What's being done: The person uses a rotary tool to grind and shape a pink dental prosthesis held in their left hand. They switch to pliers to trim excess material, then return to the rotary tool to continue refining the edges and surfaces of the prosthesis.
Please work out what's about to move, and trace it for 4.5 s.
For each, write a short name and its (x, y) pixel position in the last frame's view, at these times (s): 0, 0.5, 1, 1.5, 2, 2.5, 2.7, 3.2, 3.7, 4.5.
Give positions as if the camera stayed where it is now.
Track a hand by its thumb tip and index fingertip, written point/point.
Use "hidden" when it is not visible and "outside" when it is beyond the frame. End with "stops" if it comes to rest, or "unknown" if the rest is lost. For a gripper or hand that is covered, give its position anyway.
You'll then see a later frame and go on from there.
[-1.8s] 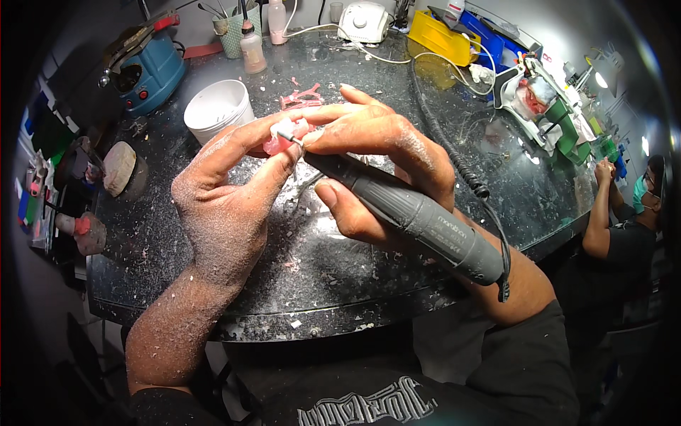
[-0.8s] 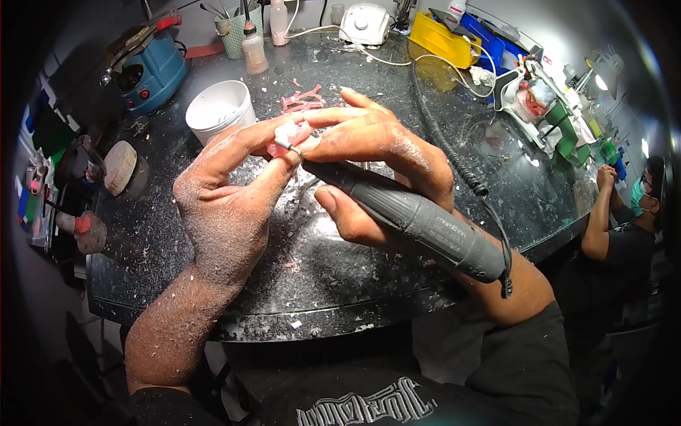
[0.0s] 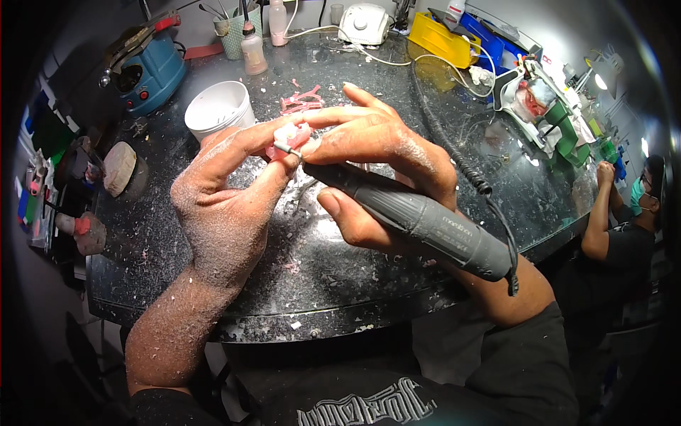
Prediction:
right hand: (327, 194)/(311, 151) (330, 196)/(312, 152) (334, 193)/(319, 150) (334, 190)/(320, 146) (334, 192)/(323, 150) (329, 195)/(325, 152) (327, 197)/(321, 155) (329, 188)/(320, 147) (320, 195)/(314, 153) (314, 199)/(304, 160)

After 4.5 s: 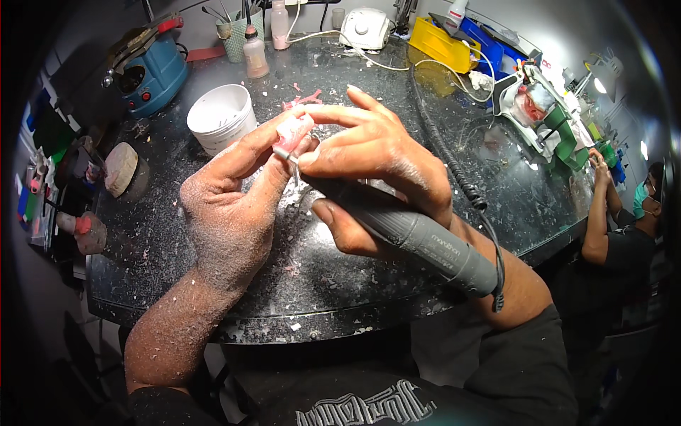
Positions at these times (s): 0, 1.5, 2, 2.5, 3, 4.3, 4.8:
pink dental prosthesis: (294, 132) (319, 122) (318, 122) (307, 103) (309, 118) (307, 110) (311, 118)
dark gray rotary tool: (402, 226) (430, 183) (414, 197) (431, 196) (427, 198) (417, 212) (423, 206)
left hand: (293, 153)/(296, 116) (292, 140)/(296, 110) (279, 123)/(296, 112) (270, 119)/(277, 104) (267, 120)/(285, 120) (270, 135)/(282, 121) (276, 135)/(286, 127)
right hand: (317, 203)/(309, 164) (345, 136)/(352, 87) (340, 148)/(348, 103) (341, 163)/(348, 125) (339, 165)/(346, 127) (340, 173)/(338, 131) (340, 172)/(338, 127)

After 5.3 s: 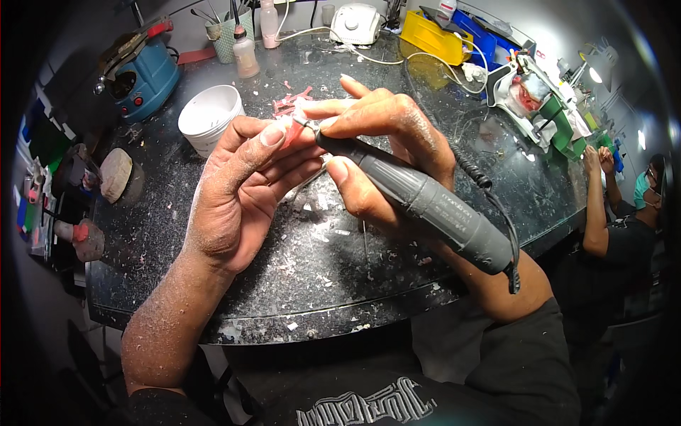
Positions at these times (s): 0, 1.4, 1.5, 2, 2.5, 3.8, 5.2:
pink dental prosthesis: (296, 121) (290, 125) (297, 128) (286, 143) (283, 147) (285, 146) (295, 121)
dark gray rotary tool: (420, 197) (424, 195) (431, 186) (416, 203) (416, 208) (412, 211) (433, 164)
left hand: (260, 130)/(274, 129) (254, 123)/(277, 114) (246, 123)/(272, 111) (245, 123)/(277, 113) (248, 121)/(278, 116) (249, 123)/(279, 114) (250, 125)/(263, 96)
right hand: (332, 165)/(327, 128) (341, 161)/(335, 125) (339, 165)/(342, 119) (333, 181)/(327, 141) (330, 188)/(320, 151) (328, 191)/(318, 152) (334, 131)/(343, 70)

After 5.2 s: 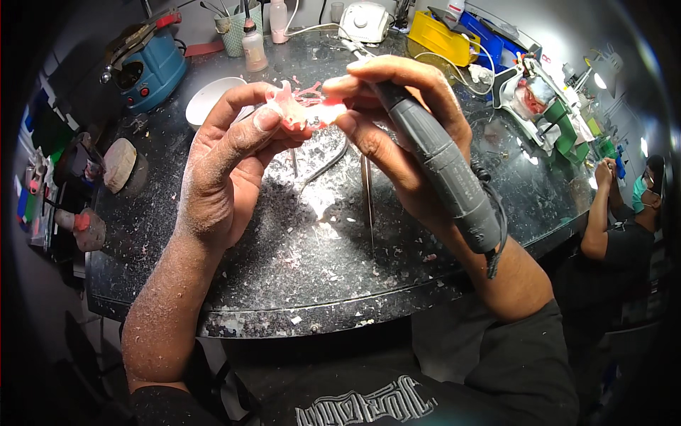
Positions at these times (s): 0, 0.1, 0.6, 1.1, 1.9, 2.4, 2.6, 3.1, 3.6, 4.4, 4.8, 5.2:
pink dental prosthesis: (305, 113) (298, 102) (300, 91) (303, 94) (304, 94) (305, 94) (304, 94) (305, 95) (305, 96) (303, 93) stops
dark gray rotary tool: (441, 160) (438, 154) (411, 190) (409, 188) (412, 189) (417, 190) (416, 190) (418, 186) (413, 187) (409, 195) (418, 189) (418, 190)
left hand: (260, 116)/(273, 88) (261, 120)/(271, 92) (266, 127)/(270, 94) (265, 126)/(270, 97) (283, 142)/(270, 111) (290, 145)/(274, 112) (292, 148)/(274, 112) unknown
right hand: (344, 125)/(355, 64) (355, 112)/(372, 50) (331, 163)/(330, 116) (329, 163)/(326, 120) (331, 165)/(328, 122) (334, 159)/(335, 115) (333, 155)/(338, 114) (332, 157)/(336, 113) (331, 160)/(334, 119) (336, 163)/(335, 123) (337, 161)/(338, 121) (338, 160)/(342, 117)

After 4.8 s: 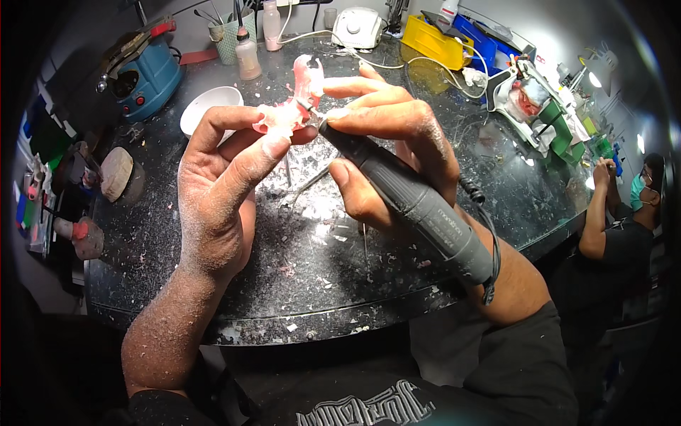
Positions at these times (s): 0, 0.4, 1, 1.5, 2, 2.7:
left hand: (272, 147)/(262, 110) (257, 137)/(259, 105) (277, 152)/(257, 110) (279, 155)/(258, 113) (256, 138)/(261, 108) (253, 133)/(260, 108)
right hand: (331, 171)/(331, 133) (332, 170)/(334, 129) (336, 172)/(339, 131) (339, 173)/(343, 126) (336, 174)/(340, 123) (333, 167)/(345, 115)

